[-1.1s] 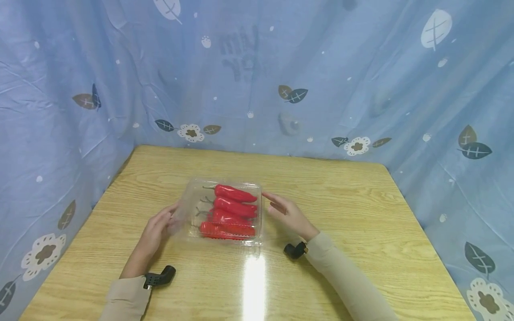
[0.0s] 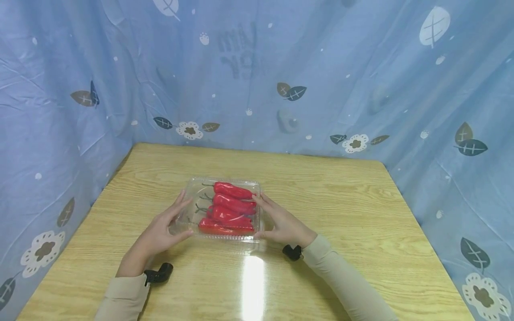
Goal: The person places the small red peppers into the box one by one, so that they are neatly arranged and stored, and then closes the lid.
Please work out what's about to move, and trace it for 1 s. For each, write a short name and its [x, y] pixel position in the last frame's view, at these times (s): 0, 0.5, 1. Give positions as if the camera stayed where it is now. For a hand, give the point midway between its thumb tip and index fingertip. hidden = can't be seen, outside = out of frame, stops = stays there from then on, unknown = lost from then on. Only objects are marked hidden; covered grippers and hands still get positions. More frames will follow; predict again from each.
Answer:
left hand: [192, 217] [186, 213] [181, 235]
right hand: [255, 217] [257, 215] [259, 228]

